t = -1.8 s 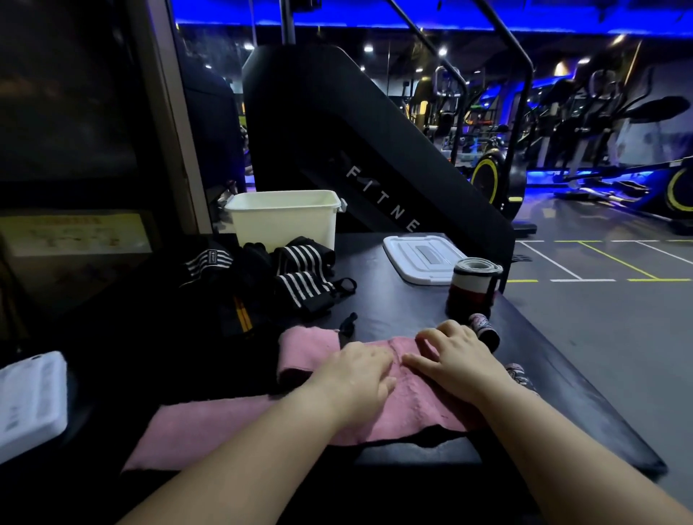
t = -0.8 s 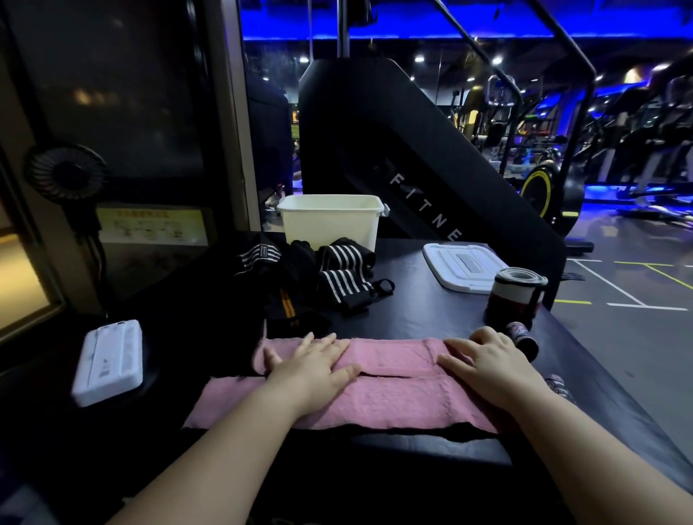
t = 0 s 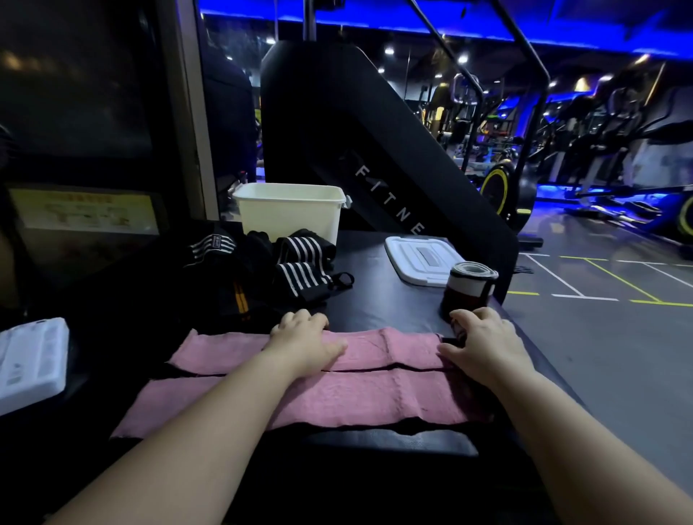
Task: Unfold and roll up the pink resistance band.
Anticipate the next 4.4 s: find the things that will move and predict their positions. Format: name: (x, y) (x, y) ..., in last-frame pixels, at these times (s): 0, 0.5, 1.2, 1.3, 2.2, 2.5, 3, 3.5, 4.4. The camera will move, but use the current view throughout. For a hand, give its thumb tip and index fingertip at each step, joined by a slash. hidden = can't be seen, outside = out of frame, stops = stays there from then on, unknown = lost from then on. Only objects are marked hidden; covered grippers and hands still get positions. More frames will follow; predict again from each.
pink resistance band: (349, 350) (346, 343) (330, 372) (327, 385) (335, 385) (326, 384) (325, 389) (327, 390) (309, 376)
pink resistance band: (325, 398) (325, 398) (325, 398) (325, 398) (325, 398) (325, 398) (333, 429) (329, 427) (177, 426)
left hand: (345, 340)/(325, 324) (337, 312)/(321, 327) (328, 332)/(306, 347) (329, 348)/(307, 363) (329, 351)/(301, 362) (326, 350)/(296, 360) (344, 355)/(314, 360) (340, 358)/(309, 363) (452, 395)/(448, 363)
right hand: (439, 345)/(450, 314) (441, 338)/(452, 312) (450, 370)/(458, 336) (454, 381)/(461, 346) (480, 370)/(487, 351) (457, 374)/(471, 354) (452, 387)/(479, 362) (468, 377)/(489, 362) (464, 386)/(467, 357)

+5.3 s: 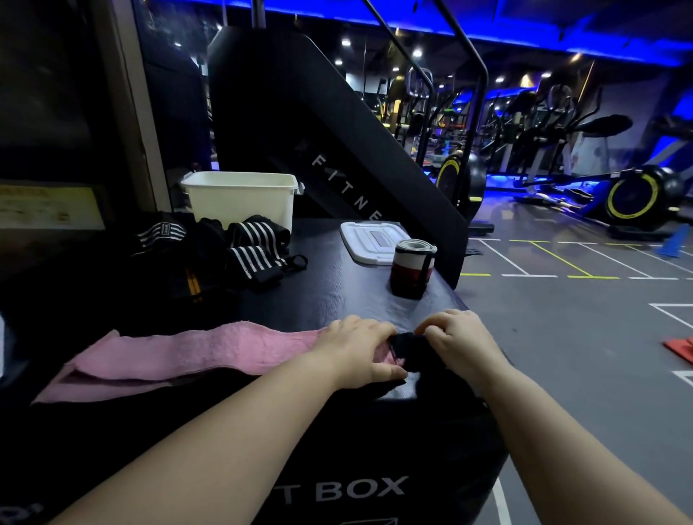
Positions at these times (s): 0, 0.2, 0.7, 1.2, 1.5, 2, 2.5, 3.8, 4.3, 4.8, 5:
pink resistance band: (260, 347) (258, 347) (259, 346) (251, 343) (253, 343) (248, 337) (247, 338) (342, 349) (333, 359) (329, 357) (320, 357)
pink resistance band: (114, 391) (110, 391) (108, 389) (103, 388) (102, 387) (97, 386) (100, 387) (158, 376) (140, 381) hidden hidden
left hand: (406, 368)/(396, 330) (403, 369)/(389, 325) (399, 374)/(380, 310) (362, 368)/(349, 319) (363, 367)/(348, 320) (353, 370)/(332, 316) (354, 370)/(335, 323) (360, 350)/(331, 329) (342, 335)/(310, 324) (321, 330)/(286, 337) (304, 333)/(278, 337)
right hand: (422, 328)/(414, 335) (392, 341)/(409, 334) (387, 338)/(404, 338) (388, 340)/(402, 337) (386, 333)/(382, 306) (353, 338)/(360, 324) (354, 337)/(365, 330) (386, 345)/(394, 317) (357, 344)/(363, 329) stops

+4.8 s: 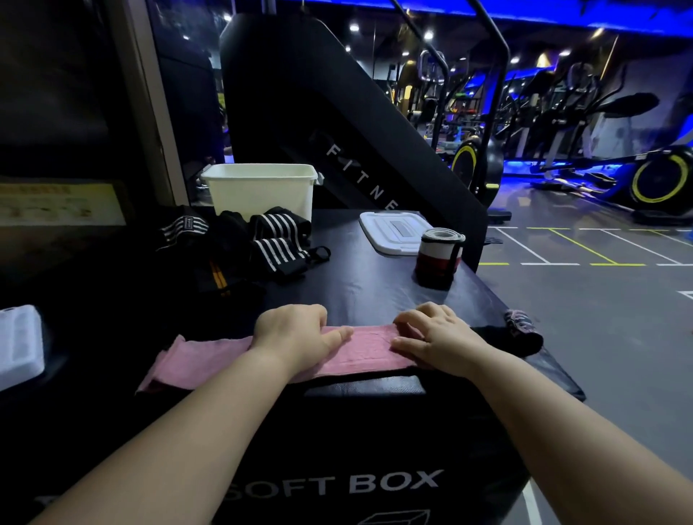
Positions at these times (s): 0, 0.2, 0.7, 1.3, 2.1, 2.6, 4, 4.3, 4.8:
pink resistance band: (360, 351) (350, 351) (336, 354) (309, 354) (352, 339) (420, 343) (359, 290) (358, 282) (360, 294)
left hand: (351, 324)/(315, 331) (334, 327)/(307, 331) (316, 326)/(288, 331) (292, 326)/(269, 334) (319, 327)/(319, 324) (376, 306)/(368, 304) (354, 289)/(349, 276) (364, 315)/(379, 305) (365, 353)/(381, 355)
right hand: (389, 340)/(393, 321) (390, 342)/(394, 322) (381, 344)/(378, 320) (308, 357)/(324, 326) (356, 340)/(391, 329) (401, 309)/(425, 323) (372, 304)/(376, 288) (385, 324)/(385, 312) (390, 374)/(393, 367)

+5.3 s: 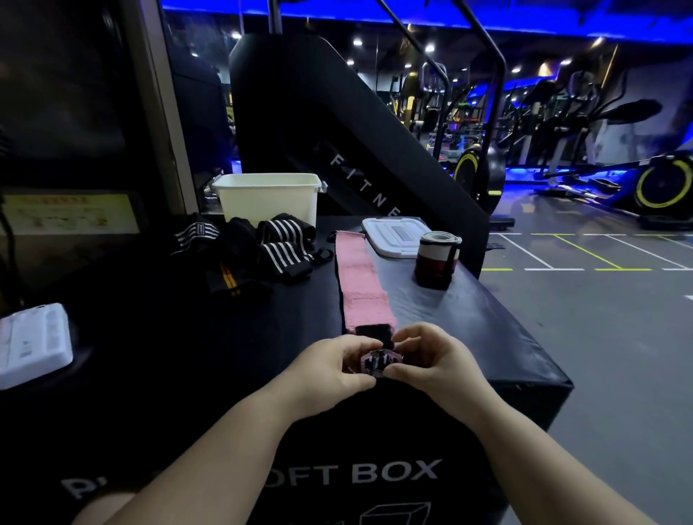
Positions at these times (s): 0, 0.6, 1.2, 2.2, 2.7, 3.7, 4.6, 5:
left hand: (371, 379)/(384, 342) (378, 354)/(375, 338) (382, 373)/(378, 364) (375, 352)/(375, 347) (370, 341)/(373, 343) (372, 341)/(371, 325) (371, 330)/(368, 336) (371, 329)/(365, 338)
right hand: (381, 374)/(390, 342) (387, 380)/(387, 349) (385, 368)/(386, 364) (387, 350)/(384, 346) (388, 369)/(387, 339) (383, 326)/(385, 336) (376, 310)/(386, 302) (372, 288)/(384, 294)

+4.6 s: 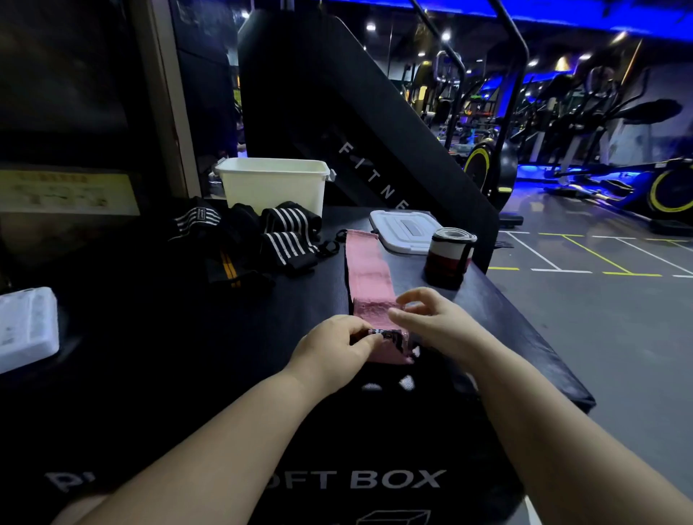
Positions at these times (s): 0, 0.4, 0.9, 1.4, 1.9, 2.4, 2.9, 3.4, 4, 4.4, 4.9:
left hand: (379, 332)/(375, 338) (380, 330)/(372, 340) (379, 330)/(372, 339) (380, 326)/(374, 331) (386, 331)/(378, 335) (383, 332)/(378, 337) (384, 332)/(378, 335) (381, 329)/(374, 335) (382, 326)/(375, 332) (376, 319)/(367, 336) (375, 308)/(357, 319)
right hand: (385, 310)/(396, 302) (381, 286)/(394, 292) (376, 300)/(386, 304) (372, 296)/(379, 293) (378, 296)/(370, 282) (375, 293)/(371, 277) (367, 284)/(368, 274) (367, 282)/(365, 261) (356, 279)/(367, 266) (378, 293)/(381, 298) (385, 341)/(388, 323)

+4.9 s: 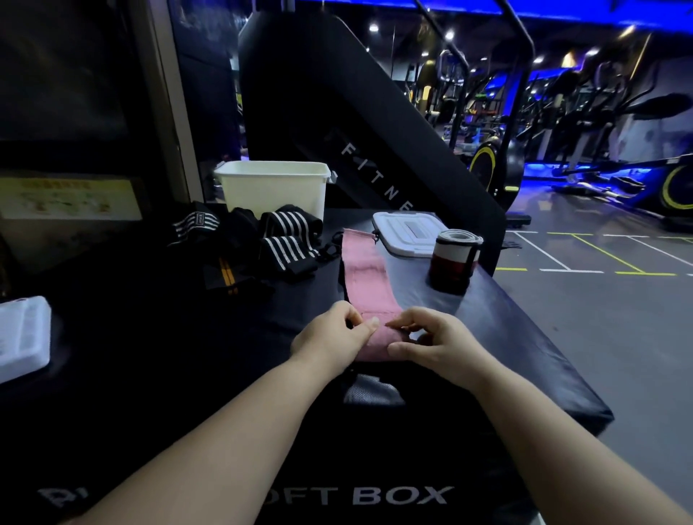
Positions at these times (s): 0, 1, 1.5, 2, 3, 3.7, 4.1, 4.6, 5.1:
left hand: (376, 315)/(358, 326) (381, 336)/(380, 311) (375, 318)/(374, 320) (379, 322)/(375, 310) (387, 327)/(379, 319) (382, 315)/(377, 327) (380, 305)/(375, 315) (393, 338)/(381, 310) (387, 349)/(376, 331)
right hand: (387, 350)/(390, 331) (393, 355)/(385, 314) (387, 329)/(387, 322) (388, 323)/(385, 323) (367, 288)/(381, 288) (367, 287)/(389, 273) (385, 308)/(387, 309) (387, 331)/(389, 311) (384, 307)/(391, 312)

